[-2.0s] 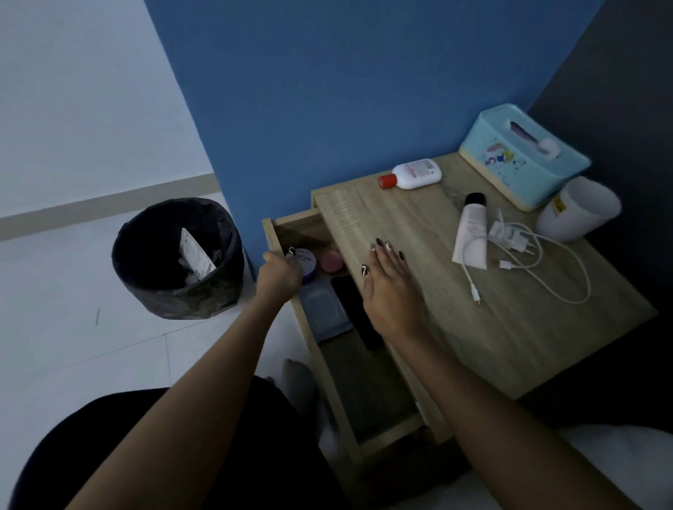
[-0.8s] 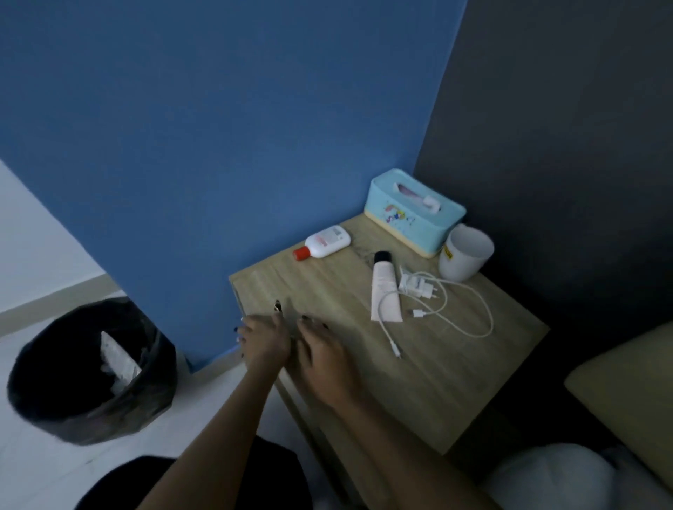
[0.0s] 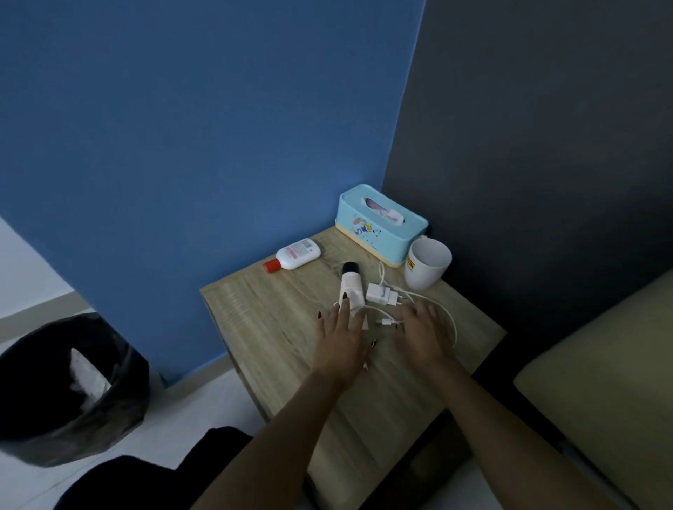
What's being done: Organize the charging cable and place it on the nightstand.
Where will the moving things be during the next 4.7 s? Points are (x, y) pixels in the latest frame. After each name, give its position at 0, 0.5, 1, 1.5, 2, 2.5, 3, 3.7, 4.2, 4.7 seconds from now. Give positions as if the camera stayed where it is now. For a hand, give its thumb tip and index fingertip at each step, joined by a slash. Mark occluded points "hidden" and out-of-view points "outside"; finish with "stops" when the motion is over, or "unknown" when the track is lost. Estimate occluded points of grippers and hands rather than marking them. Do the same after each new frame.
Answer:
white charging cable: (412, 301) (394, 315) (376, 279) (345, 283) (363, 247) (363, 260) (291, 179) outside outside outside
left hand: (373, 337)/(362, 301) (369, 274)/(379, 229) (347, 259)/(351, 260) (327, 238)/(333, 239) (310, 213)/(327, 205) (264, 48)/(282, 26) (221, 91)/(270, 81) outside outside/(191, 67) unknown
right hand: (397, 323)/(399, 313) (386, 262)/(387, 265) (378, 263)/(375, 263) (371, 246)/(360, 252) (375, 162)/(366, 179) (368, 139)/(358, 173) (298, 197)/(300, 210) (146, 127)/(156, 154) outside (154, 32)/(187, 87)

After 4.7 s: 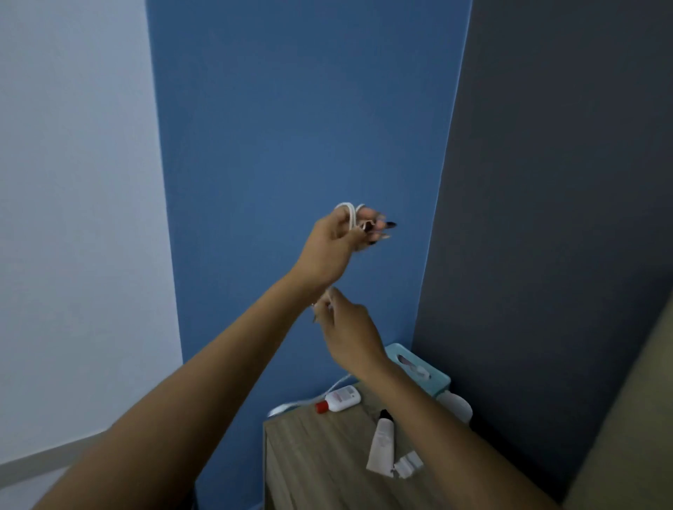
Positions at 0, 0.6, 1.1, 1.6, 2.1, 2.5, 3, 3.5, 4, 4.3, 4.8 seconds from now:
white charging cable: (351, 217) (363, 280) (327, 252) (342, 321) (348, 327) (350, 314) (357, 314) (353, 314) (358, 326) (358, 324) (343, 323)
left hand: (360, 228)/(369, 225) (352, 276)/(352, 305) (334, 241)/(350, 258) (337, 309)/(320, 329) (346, 282)/(345, 312) (343, 269)/(339, 301) (356, 288)/(348, 316) (357, 291)/(346, 297) (350, 288)/(351, 300) (350, 281)/(350, 294) (334, 294)/(339, 307)
right hand: (321, 300)/(325, 313) (379, 254)/(384, 272) (311, 321)/(303, 315) (345, 316)/(346, 323) (369, 285)/(367, 296) (364, 302)/(345, 306) (356, 317)/(342, 302) (356, 313)/(358, 285) (353, 334)/(345, 282) (362, 318)/(359, 288) (394, 316)/(391, 325)

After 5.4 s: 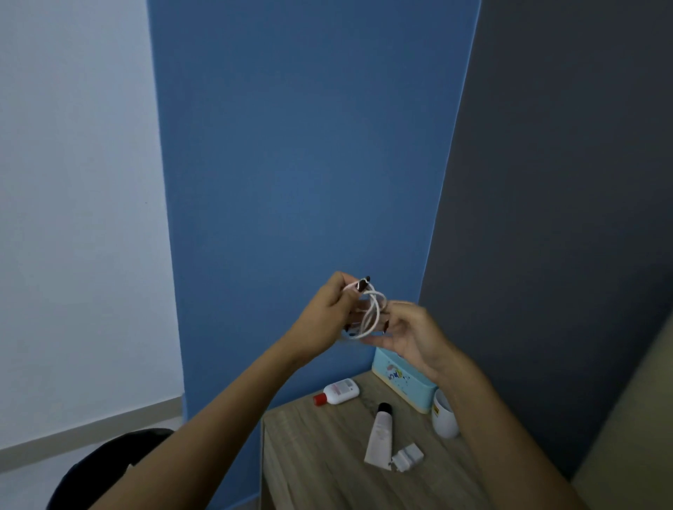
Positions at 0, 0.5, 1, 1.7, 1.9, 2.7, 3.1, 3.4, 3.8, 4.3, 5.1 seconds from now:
white charging cable: (365, 311) (365, 309) (359, 313) (362, 309) (360, 307) (365, 312) (375, 310) (375, 310) (358, 315) (348, 314) (375, 295)
left hand: (359, 284)/(365, 297) (356, 282)/(358, 291) (349, 282)/(349, 298) (353, 275)/(353, 301) (343, 275)/(345, 300) (345, 294)/(370, 301) (342, 315)/(356, 312) (349, 315)/(361, 313) (361, 309)/(354, 320) (334, 307)/(345, 305) (367, 292)/(367, 298)
right hand: (378, 318)/(354, 319) (364, 317)/(354, 315) (359, 318)/(344, 304) (375, 294)/(372, 282) (397, 294)/(388, 287) (381, 298)/(386, 293) (389, 297)/(392, 296) (385, 296)/(385, 292) (370, 303)/(369, 294) (365, 301)/(357, 286) (392, 302)/(387, 292)

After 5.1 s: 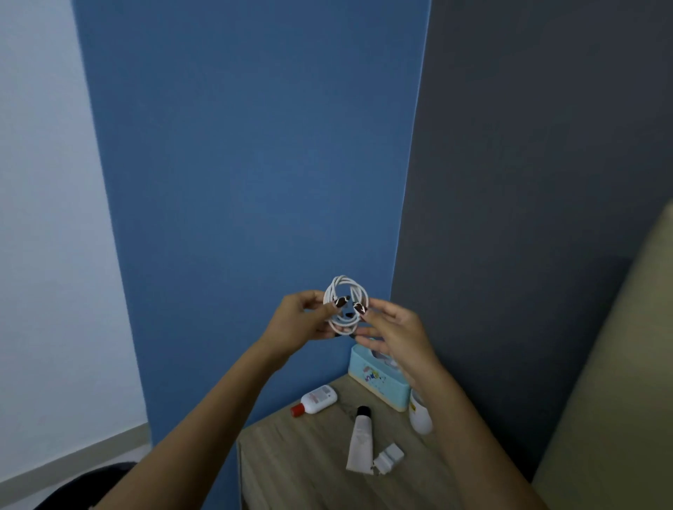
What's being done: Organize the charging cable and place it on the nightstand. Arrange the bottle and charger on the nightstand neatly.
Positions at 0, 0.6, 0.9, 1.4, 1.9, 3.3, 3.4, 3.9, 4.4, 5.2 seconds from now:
white charging cable: (346, 305) (360, 335) (374, 344) (457, 459) (456, 467) stops
white charger plug: (388, 457) (388, 457) (388, 457) (388, 457) (393, 457) (434, 446) stops
white bottle with red cap: (317, 400) (317, 400) (317, 400) (317, 400) (317, 400) (317, 400) (317, 400) (317, 400) (317, 400) (340, 394)
pale pink tube with black cap: (361, 442) (361, 442) (361, 442) (361, 442) (361, 442) (361, 442) (361, 442) (361, 442) (361, 442) (363, 404)
left hand: (338, 303)/(338, 308) (348, 334)/(346, 334) (344, 327)/(343, 334) (379, 415)/(387, 413) (386, 436)/(391, 433) (440, 449)/(429, 425) (439, 449)/(429, 425) (431, 446)/(421, 425) (329, 410)/(312, 386) (345, 396)/(339, 361)
right hand: (363, 311)/(358, 300) (375, 341)/(374, 331) (390, 349)/(389, 343) (462, 466)/(465, 465) (469, 473)/(473, 473) (473, 497)/(483, 477) (474, 498)/(483, 478) (477, 504)/(486, 488) (374, 451)/(362, 421) (364, 414)/(368, 402)

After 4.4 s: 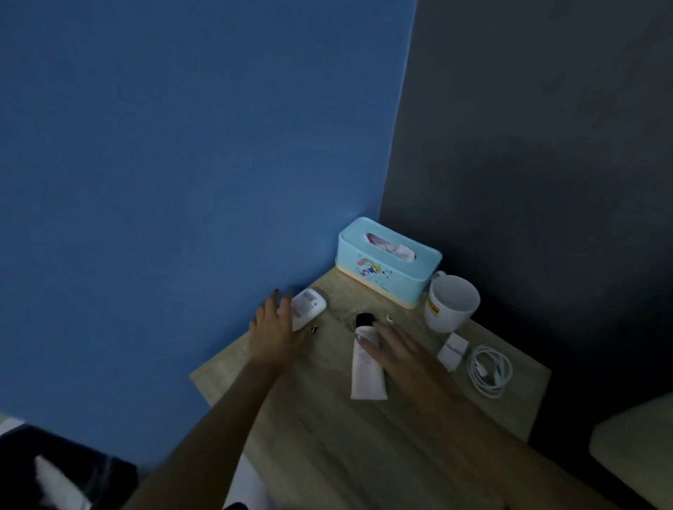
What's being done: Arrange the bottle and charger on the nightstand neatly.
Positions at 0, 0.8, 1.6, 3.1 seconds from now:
white bottle with red cap: (305, 308) (327, 302) (332, 287) (340, 264)
pale pink tube with black cap: (367, 360) (361, 312) (376, 298) (370, 270)
left hand: (313, 325)/(286, 295) (335, 305)/(321, 258) (342, 306)/(317, 279) (346, 285)/(323, 265)
right hand: (382, 370)/(362, 337) (363, 325)/(368, 308) (360, 320)/(374, 308) (355, 300)/(370, 295)

